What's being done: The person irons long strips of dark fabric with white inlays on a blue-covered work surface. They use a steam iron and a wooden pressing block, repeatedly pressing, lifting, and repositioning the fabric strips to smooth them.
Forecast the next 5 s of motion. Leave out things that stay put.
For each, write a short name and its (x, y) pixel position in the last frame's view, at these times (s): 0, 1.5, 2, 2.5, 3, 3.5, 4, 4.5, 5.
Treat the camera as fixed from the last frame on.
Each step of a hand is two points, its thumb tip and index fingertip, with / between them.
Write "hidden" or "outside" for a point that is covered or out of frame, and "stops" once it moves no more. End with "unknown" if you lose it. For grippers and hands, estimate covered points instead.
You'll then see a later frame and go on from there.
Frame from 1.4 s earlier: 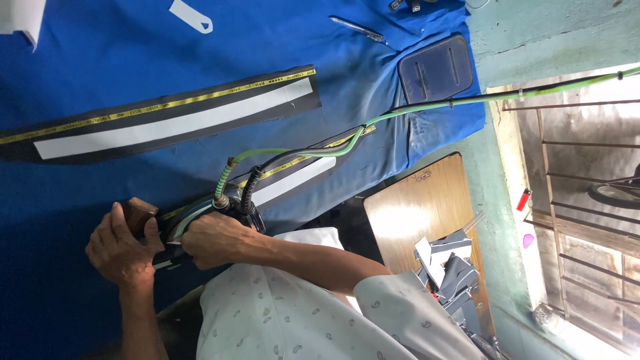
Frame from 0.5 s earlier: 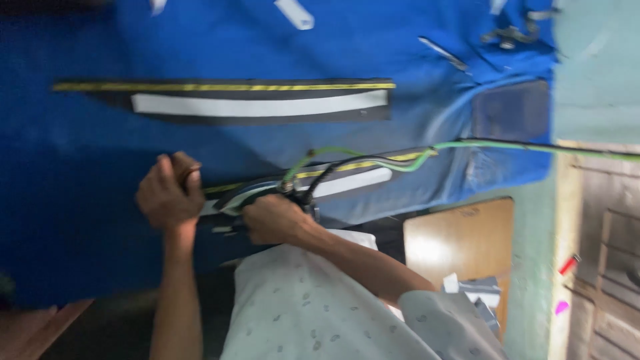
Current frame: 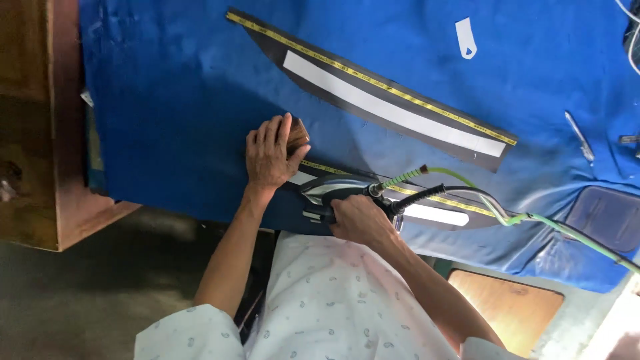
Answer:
steam iron: (345, 196) (408, 207) (409, 208) (411, 209) (409, 208) (409, 209) (409, 208) (415, 208) (415, 208)
wooden pressing block: (288, 137) (348, 166) (363, 178) (336, 141) (326, 135) (327, 138) (329, 136) (331, 133) (330, 130)
left hand: (309, 148)/(290, 114) (362, 178)/(356, 148) (373, 191)/(375, 165) (344, 156)/(342, 126) (338, 144)/(332, 117) (339, 146)/(332, 118) (340, 145)/(333, 118) (340, 143)/(334, 114) (341, 141)/(334, 111)
right hand: (332, 229)/(342, 218) (389, 234)/(400, 227) (391, 236)/(402, 230) (393, 234)/(406, 229) (396, 235)/(407, 229) (395, 235)/(407, 230) (396, 233)/(406, 229) (400, 236)/(414, 233) (402, 234)/(415, 231)

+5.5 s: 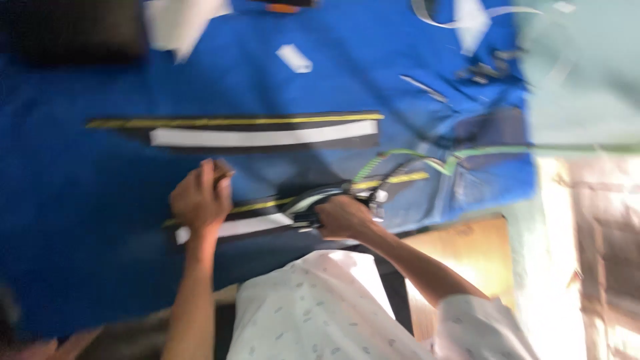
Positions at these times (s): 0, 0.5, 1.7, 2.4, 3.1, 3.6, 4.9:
steam iron: (328, 205) (333, 204) (329, 206) (322, 205) (338, 195) (419, 227) (375, 235)
wooden pressing block: (213, 178) (232, 175) (224, 172) (216, 171) (265, 209) (349, 201) (310, 204)
left hand: (227, 182)/(210, 160) (240, 179)/(219, 160) (239, 178)/(211, 156) (233, 174)/(207, 157) (283, 222)/(281, 195) (361, 213)/(361, 189) (379, 195)/(378, 192)
right hand: (320, 230)/(327, 222) (325, 222)/(328, 223) (325, 230)/(328, 224) (324, 237)/(330, 229) (327, 215)/(338, 214) (409, 220)/(415, 228) (352, 229)/(367, 244)

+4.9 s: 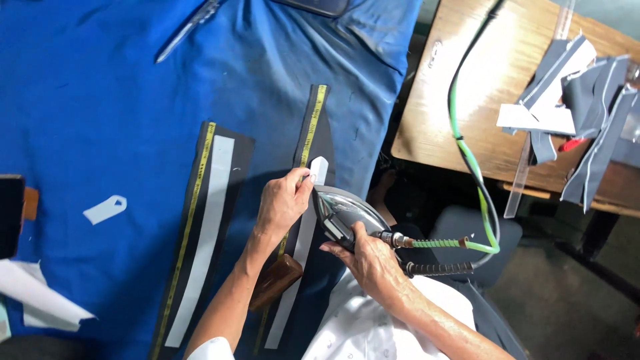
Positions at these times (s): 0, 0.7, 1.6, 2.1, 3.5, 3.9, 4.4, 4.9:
steam iron: (350, 220) (350, 218) (359, 216) (352, 211) (341, 202) (342, 202) (334, 200) (332, 201)
left hand: (309, 181)/(307, 173) (307, 173)/(305, 181) (307, 172)/(300, 180) (301, 167)/(318, 162) (308, 186)/(293, 192) (307, 187)/(296, 194) (283, 186)/(281, 198) (291, 268)/(283, 255)
right hand: (326, 253)/(353, 238) (326, 252)/(354, 240) (343, 248)/(369, 238) (330, 238)/(354, 232) (323, 223)/(346, 228) (322, 224)/(346, 227) (314, 216)/(337, 223) (313, 215)/(336, 224)

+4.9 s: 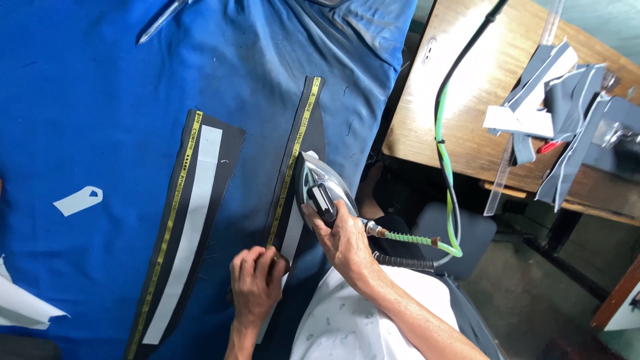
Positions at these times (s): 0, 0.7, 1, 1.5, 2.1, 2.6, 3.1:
steam iron: (325, 195) (296, 211) (289, 205) (286, 193) (275, 222) (267, 231) (267, 231)
wooden pressing block: (264, 274) (249, 284) (217, 295) (245, 211) (256, 209) (256, 209) (241, 209)
wide tapered dark fabric strip with curved white inlay: (183, 240) (183, 240) (183, 240) (183, 240) (183, 240) (185, 231) (199, 266)
left hand: (282, 262)/(273, 249) (265, 283)/(234, 280) (233, 288)/(197, 290) (263, 212)/(224, 211) (201, 339)/(190, 338) outside outside
right hand: (306, 209)/(329, 218) (277, 229)/(297, 210) (313, 225)/(303, 213) (325, 210)/(309, 205) (316, 184)/(278, 192) (325, 164)/(283, 179) (228, 281)/(209, 277)

